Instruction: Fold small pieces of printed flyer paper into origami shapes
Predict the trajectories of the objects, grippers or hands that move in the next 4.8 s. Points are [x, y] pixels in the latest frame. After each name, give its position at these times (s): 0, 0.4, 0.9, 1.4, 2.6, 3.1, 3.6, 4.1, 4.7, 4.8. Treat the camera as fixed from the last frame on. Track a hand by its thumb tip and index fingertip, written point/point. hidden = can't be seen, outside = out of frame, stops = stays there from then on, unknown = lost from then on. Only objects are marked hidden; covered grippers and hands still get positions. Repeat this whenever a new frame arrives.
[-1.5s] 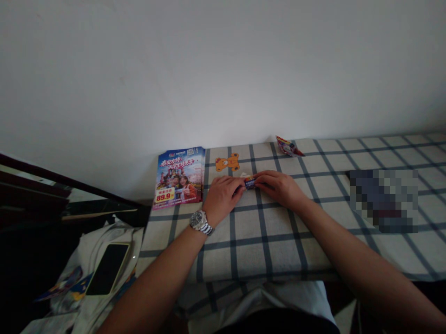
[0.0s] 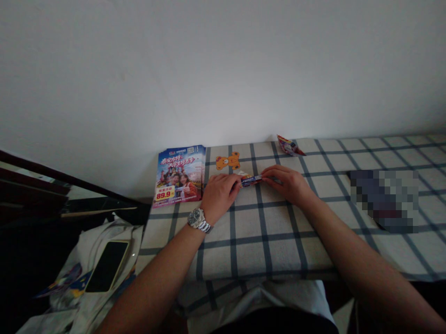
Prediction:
left hand: [239, 185]/[242, 182] [245, 189]/[245, 184] [245, 188]/[246, 188] [245, 188]/[247, 183] [240, 185]/[243, 185] [240, 185]/[241, 185] [245, 187]/[248, 180] [247, 192]/[252, 184] stops
right hand: [265, 181]/[261, 180] [263, 182]/[259, 181] [256, 189]/[252, 184] [258, 184]/[257, 186] [265, 180]/[263, 182] [264, 180]/[262, 180] [260, 185]/[257, 185] [258, 191]/[253, 188] [258, 190]/[252, 183] [258, 190]/[252, 183]

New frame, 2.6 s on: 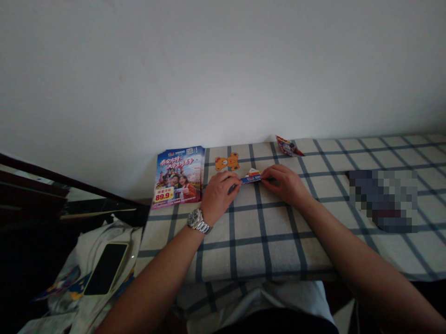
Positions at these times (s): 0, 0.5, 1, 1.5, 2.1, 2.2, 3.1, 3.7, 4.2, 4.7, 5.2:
left hand: [239, 186]/[242, 186] [240, 186]/[240, 186] [245, 188]/[247, 181] [246, 193]/[251, 185] [246, 192]/[251, 186] [246, 192]/[251, 186] [245, 189]/[245, 188] [239, 184]/[240, 183] [242, 185]/[243, 184] [244, 189]/[249, 186] [241, 188]/[244, 186]
right hand: [264, 181]/[262, 182] [264, 181]/[262, 181] [260, 186]/[256, 186] [257, 191]/[252, 188] [257, 191]/[251, 184] [258, 190]/[251, 184] [257, 190]/[253, 185] [259, 189]/[250, 180] [255, 192]/[245, 184] [255, 191]/[249, 190] [257, 192]/[253, 192]

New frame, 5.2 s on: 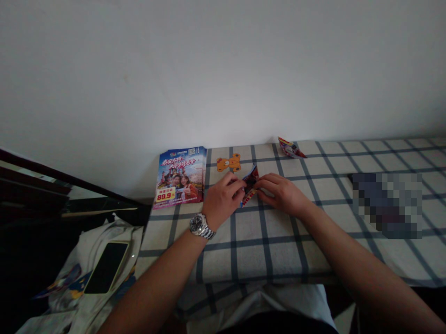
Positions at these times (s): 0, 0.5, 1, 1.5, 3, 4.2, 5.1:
left hand: [242, 189]/[246, 187] [245, 189]/[246, 190] [249, 191]/[247, 190] [244, 186]/[243, 188] [242, 186]/[241, 181] [244, 189]/[241, 180] [246, 190]/[246, 173]
right hand: [258, 193]/[254, 193] [260, 192]/[256, 190] [258, 194]/[252, 189] [261, 191]/[255, 188] [261, 186]/[263, 181] stops

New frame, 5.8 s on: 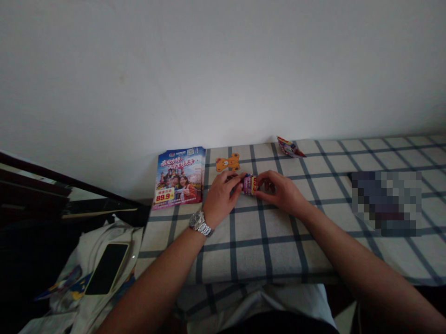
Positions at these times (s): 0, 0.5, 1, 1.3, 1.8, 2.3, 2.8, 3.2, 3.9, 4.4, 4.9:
left hand: [241, 185]/[246, 175] [245, 187]/[247, 178] [244, 189]/[245, 183] [244, 189]/[240, 188] [248, 192]/[246, 183] [245, 190]/[244, 183] [242, 188]/[243, 186] stops
right hand: [256, 193]/[258, 184] [260, 187]/[254, 181] [259, 187]/[254, 174] [255, 193]/[252, 179] [255, 192]/[249, 180] [256, 190]/[251, 180] [257, 188]/[247, 182] [254, 191]/[244, 184] [254, 190]/[248, 185] stops

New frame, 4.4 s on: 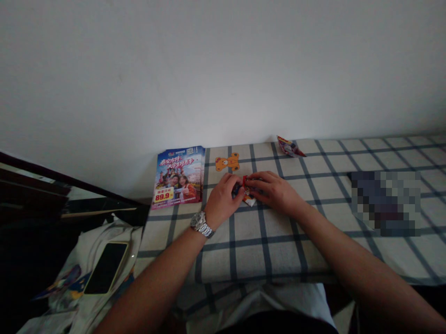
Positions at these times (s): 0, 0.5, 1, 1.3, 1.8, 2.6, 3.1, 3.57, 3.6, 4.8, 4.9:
folded colorful flyer paper: [246, 190] [246, 190] [248, 190] [248, 190] [250, 191] [252, 186] [250, 186] [250, 186] [250, 186] [253, 182] [252, 183]
left hand: [242, 189]/[243, 187] [242, 189]/[243, 186] [244, 189]/[245, 186] [246, 192]/[246, 186] [251, 196]/[252, 187] [249, 196]/[254, 190] [241, 191]/[252, 187] [245, 196]/[250, 188] [245, 196]/[250, 188] [243, 184]/[243, 183] [241, 184]/[242, 183]
right hand: [252, 193]/[245, 186] [253, 192]/[246, 185] [260, 185]/[252, 179] [260, 184]/[254, 176] [259, 185]/[256, 180] [263, 183]/[260, 175] [259, 185]/[257, 184] [259, 187]/[256, 184] [259, 188]/[256, 184] [261, 184]/[257, 179] [261, 184]/[258, 176]

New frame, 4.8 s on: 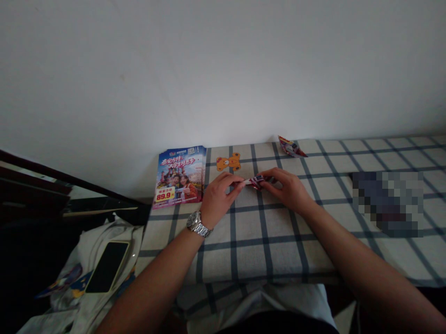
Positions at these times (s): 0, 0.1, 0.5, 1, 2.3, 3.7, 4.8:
folded colorful flyer paper: [254, 182] [253, 183] [252, 182] [253, 184] [254, 193] [249, 191] [249, 191]
left hand: [244, 184]/[244, 183] [242, 183]/[243, 183] [240, 182]/[242, 178] [239, 185]/[246, 178] [249, 195]/[252, 183] [248, 190]/[246, 184] [245, 188]/[245, 181]
right hand: [262, 184]/[258, 179] [262, 184]/[259, 176] [263, 182]/[259, 173] [263, 180]/[262, 177] [261, 185]/[257, 184] [257, 191]/[252, 186] [256, 188]/[247, 181]

